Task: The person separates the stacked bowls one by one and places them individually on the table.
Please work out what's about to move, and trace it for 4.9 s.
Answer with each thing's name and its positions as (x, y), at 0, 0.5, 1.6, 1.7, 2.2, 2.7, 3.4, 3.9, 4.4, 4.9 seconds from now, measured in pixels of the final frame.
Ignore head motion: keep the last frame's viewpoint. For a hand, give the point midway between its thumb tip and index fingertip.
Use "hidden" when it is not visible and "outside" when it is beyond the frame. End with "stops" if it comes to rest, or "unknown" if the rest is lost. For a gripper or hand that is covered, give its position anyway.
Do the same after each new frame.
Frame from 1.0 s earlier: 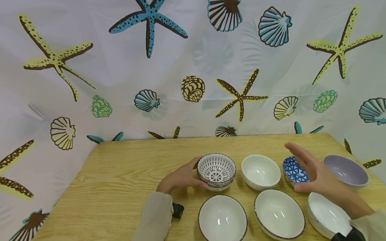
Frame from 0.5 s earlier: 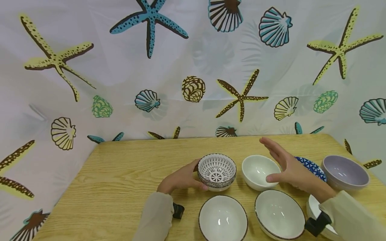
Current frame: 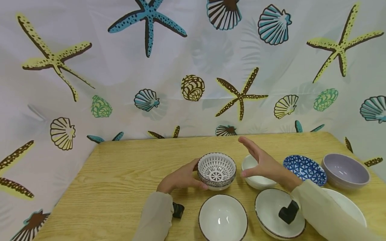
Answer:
black-and-white patterned bowl: (217, 169) (217, 169) (216, 170) (216, 169) (217, 169) (217, 166) (231, 155) (251, 154) (278, 153) (304, 156)
right hand: (224, 150) (215, 154) (209, 164) (209, 164) (208, 162) (208, 158) (221, 150) (240, 149) (266, 149) (288, 153)

